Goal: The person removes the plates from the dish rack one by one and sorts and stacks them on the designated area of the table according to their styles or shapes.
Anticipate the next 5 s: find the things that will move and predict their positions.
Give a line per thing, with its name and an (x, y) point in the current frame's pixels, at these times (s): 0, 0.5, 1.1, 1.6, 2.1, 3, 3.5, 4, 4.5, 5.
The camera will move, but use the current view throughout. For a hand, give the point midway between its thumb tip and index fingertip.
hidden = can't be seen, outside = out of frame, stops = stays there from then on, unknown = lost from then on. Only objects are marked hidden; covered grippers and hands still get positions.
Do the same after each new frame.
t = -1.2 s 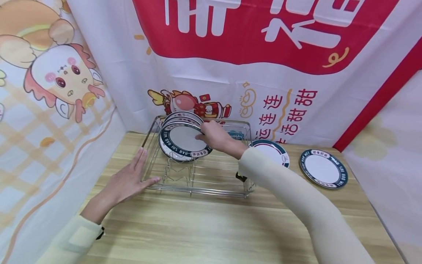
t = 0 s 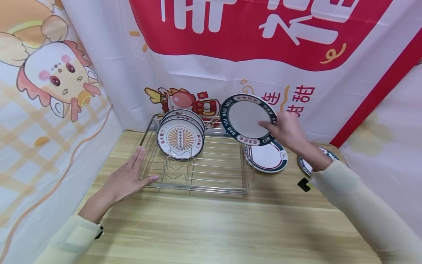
white plate with green lettered rim: (249, 120) (290, 124) (324, 144) (338, 160) (339, 166) (324, 166) stops
right hand: (257, 119) (298, 131) (332, 153) (348, 169) (348, 173) (332, 178) (330, 176) (335, 174) (329, 164) (292, 145)

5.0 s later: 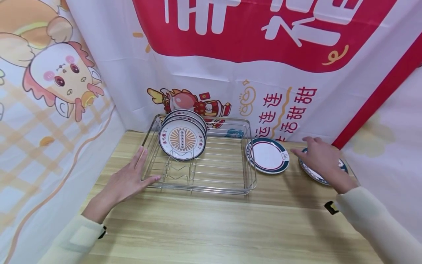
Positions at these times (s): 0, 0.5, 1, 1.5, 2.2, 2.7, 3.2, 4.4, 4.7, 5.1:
white plate with orange sunburst: (183, 139) (183, 139) (183, 139) (183, 139) (183, 139) (181, 142) (180, 142) (204, 116) (231, 115) (260, 126)
right hand: (293, 146) (260, 137) (224, 128) (198, 130) (190, 132) (188, 137) (188, 138) (214, 116) (240, 118) (268, 129)

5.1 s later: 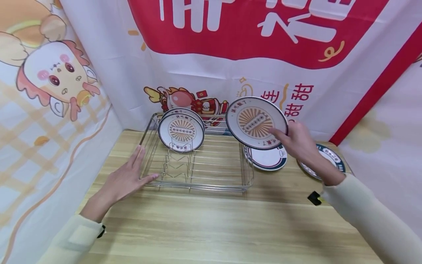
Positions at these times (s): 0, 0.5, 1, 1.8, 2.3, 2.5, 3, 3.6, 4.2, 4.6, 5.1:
white plate with orange sunburst: (256, 123) (293, 142) (303, 175) (299, 197) (291, 204) (289, 204) (286, 204) stops
right hand: (265, 126) (303, 152) (316, 187) (309, 203) (302, 209) (300, 210) (299, 212) (301, 209) (296, 185) (267, 168) (234, 141)

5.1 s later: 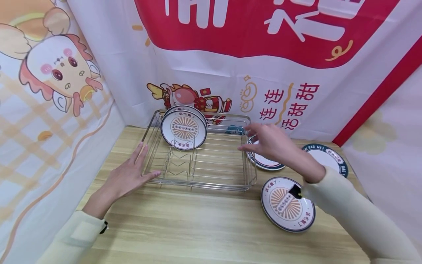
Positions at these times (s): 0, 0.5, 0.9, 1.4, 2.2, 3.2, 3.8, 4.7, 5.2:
white plate with orange sunburst: (183, 130) (183, 130) (183, 130) (184, 129) (183, 130) (202, 114) (230, 117) (297, 140) (312, 170)
right hand: (238, 140) (211, 125) (197, 122) (190, 126) (191, 126) (209, 115) (238, 121) (304, 148) (323, 179)

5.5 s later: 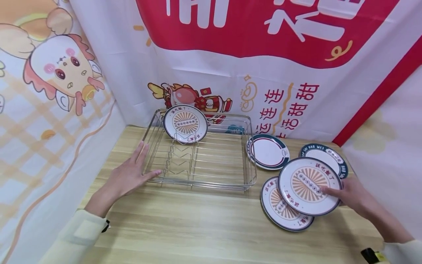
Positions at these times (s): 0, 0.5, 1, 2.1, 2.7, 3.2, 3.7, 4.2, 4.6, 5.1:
white plate with orange sunburst: (310, 186) (303, 197) (297, 201) (287, 201) stops
right hand: (319, 189) (313, 200) (311, 208) (302, 205) (267, 156) (228, 130) (207, 123) (197, 121) stops

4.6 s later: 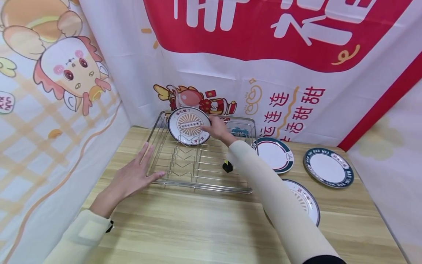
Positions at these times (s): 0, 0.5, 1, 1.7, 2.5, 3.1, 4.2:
white plate with orange sunburst: (190, 126) (189, 127) (190, 125) (209, 114) (245, 116) (284, 134) (302, 193)
right hand: (198, 125) (200, 126) (201, 122) (220, 115) (260, 121) (298, 143) (317, 194)

